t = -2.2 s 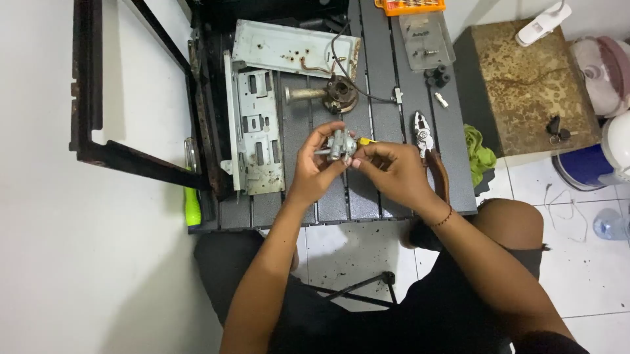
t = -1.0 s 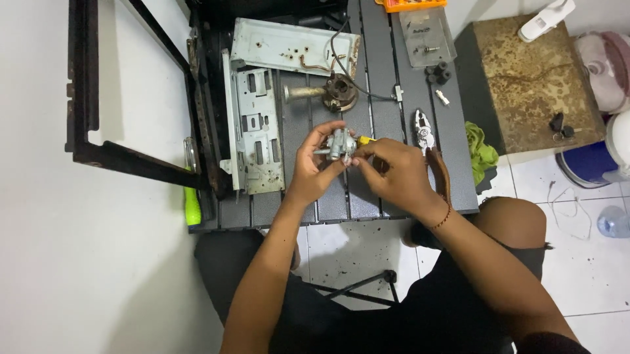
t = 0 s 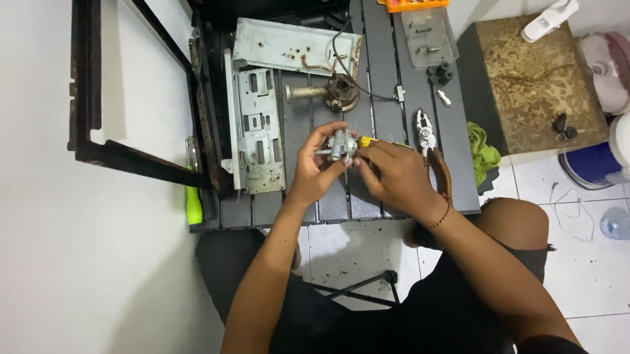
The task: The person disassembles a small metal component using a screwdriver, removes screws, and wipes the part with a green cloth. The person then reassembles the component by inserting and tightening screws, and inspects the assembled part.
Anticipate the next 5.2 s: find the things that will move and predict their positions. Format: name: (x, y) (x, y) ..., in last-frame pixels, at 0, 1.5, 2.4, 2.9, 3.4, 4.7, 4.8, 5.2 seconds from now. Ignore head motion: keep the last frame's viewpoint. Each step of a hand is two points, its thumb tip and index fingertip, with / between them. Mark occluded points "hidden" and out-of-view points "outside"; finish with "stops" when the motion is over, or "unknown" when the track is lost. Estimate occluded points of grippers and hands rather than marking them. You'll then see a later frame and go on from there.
small silver metal gas valve: (341, 145) (340, 144) (327, 136) (305, 122) (314, 134) (317, 139) (317, 140) (312, 138)
yellow and black handled screwdriver: (366, 142) (366, 142) (364, 143) (369, 140) (384, 149) (372, 152) (372, 153) (377, 154)
left hand: (354, 163)/(345, 127) (352, 161)/(342, 125) (332, 151)/(327, 120) (294, 129)/(306, 108) (306, 132)/(320, 118) (314, 133)/(322, 127) (313, 133)/(320, 127) (317, 135)/(317, 129)
right hand: (359, 160)/(358, 156) (356, 157)/(356, 159) (372, 140)/(372, 136) (375, 151)/(374, 135) (390, 158)/(382, 139) (378, 159)/(370, 144) (379, 160)/(370, 146) (388, 161)/(385, 142)

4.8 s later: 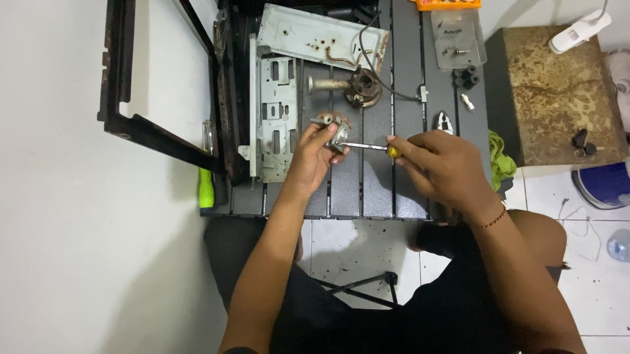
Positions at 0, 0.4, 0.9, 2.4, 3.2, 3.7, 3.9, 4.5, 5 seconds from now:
right hand: (398, 159)/(391, 143) (407, 161)/(406, 141) (408, 157)/(407, 144) (408, 159)/(407, 141) (406, 157)/(411, 140) (405, 157)/(407, 143) stops

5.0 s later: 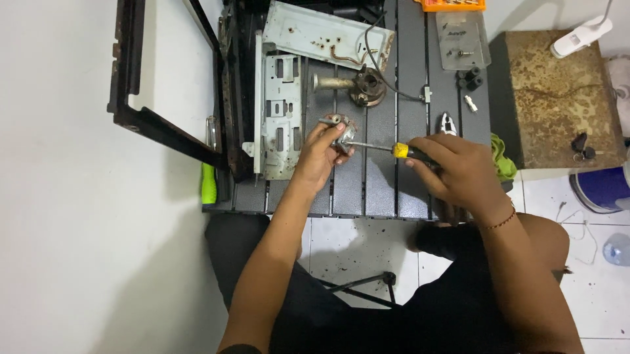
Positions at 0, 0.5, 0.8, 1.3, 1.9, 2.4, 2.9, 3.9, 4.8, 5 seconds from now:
small silver metal gas valve: (342, 133) (338, 131) (338, 131) (338, 131) (339, 132) (339, 131) (337, 132) (335, 133) (337, 132) (324, 127)
left hand: (341, 126)/(344, 125) (342, 128)/(344, 122) (343, 127)/(344, 122) (344, 127)/(344, 122) (346, 129)/(346, 124) (345, 128)/(346, 123) (346, 126)/(347, 126) (340, 121)/(345, 130) (342, 121)/(348, 127) (318, 111)/(328, 115)
right hand: (409, 159)/(410, 144) (414, 162)/(415, 145) (415, 165)/(417, 147) (413, 165)/(414, 149) (411, 168)/(414, 145) (414, 165)/(414, 149) (405, 165)/(408, 151) (403, 171)/(404, 156) (403, 177)/(399, 162) (409, 175)/(407, 157)

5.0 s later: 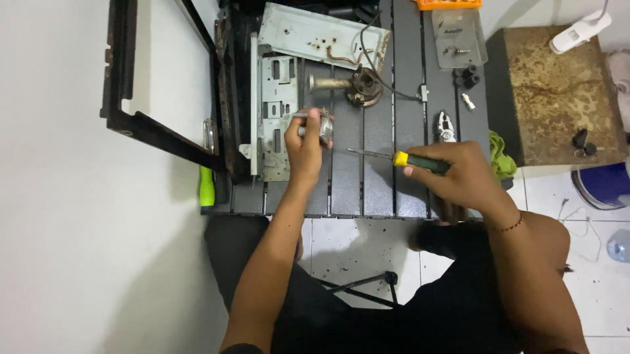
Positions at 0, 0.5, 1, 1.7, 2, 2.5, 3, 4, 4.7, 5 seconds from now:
small silver metal gas valve: (320, 127) (333, 121) (332, 130) (339, 137) stops
yellow and black handled screwdriver: (401, 158) (408, 151) (401, 148) (404, 154) (402, 143) (373, 156) (385, 157) (370, 165) (386, 160) (375, 161)
left hand: (313, 111)/(324, 114) (326, 117)/(337, 115) (313, 118)/(340, 120) (321, 123)/(347, 126) stops
right hand: (405, 174)/(403, 156) (412, 168)/(411, 150) (401, 161)/(402, 146) (406, 163)/(403, 150) (404, 159)/(406, 143) (380, 169)/(377, 151) (392, 181)/(378, 158) (371, 176)/(369, 156) (380, 173)/(378, 156) (373, 177)/(371, 156)

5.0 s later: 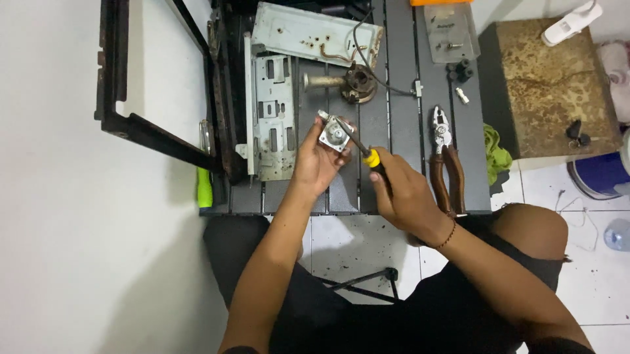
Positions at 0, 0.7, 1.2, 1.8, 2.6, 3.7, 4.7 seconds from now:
small silver metal gas valve: (336, 134) (331, 128) (335, 127) (329, 126) (329, 127) (322, 135) (334, 138)
yellow and black handled screwdriver: (371, 157) (376, 149) (378, 143) (359, 161) (355, 158) (382, 146) (377, 170)
left hand: (316, 119)/(343, 122) (311, 117)/(341, 121) (310, 123)/(345, 124) (300, 123)/(346, 126) (304, 125)/(347, 128) (342, 138)/(315, 124) (345, 148)/(326, 120)
right hand: (370, 173)/(367, 152) (379, 164)/(374, 146) (371, 161)/(372, 140) (358, 175)/(356, 154) (355, 169)/(356, 154) (382, 158)/(376, 123) (377, 179)/(364, 158)

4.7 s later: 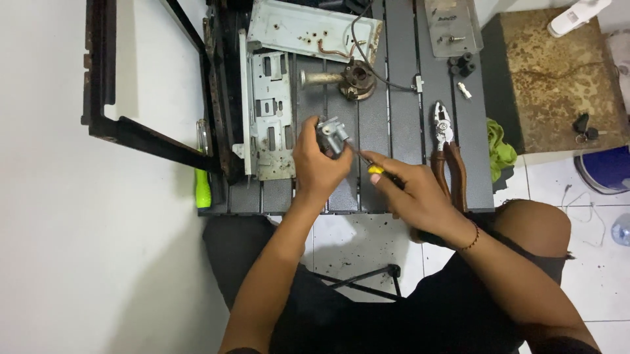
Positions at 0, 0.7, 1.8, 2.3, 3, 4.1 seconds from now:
yellow and black handled screwdriver: (375, 169) (385, 155) (388, 158) (393, 152) (387, 154) (388, 150)
left hand: (344, 146)/(323, 118) (351, 139)/(338, 109) (357, 146)/(344, 125) (361, 151)/(346, 128) (354, 148)/(342, 119) (349, 139)/(348, 125)
right hand: (376, 178)/(362, 157) (385, 168)/(380, 144) (382, 169)/(378, 145) (390, 165)/(387, 141) (390, 162)/(379, 141) (386, 167)/(370, 143)

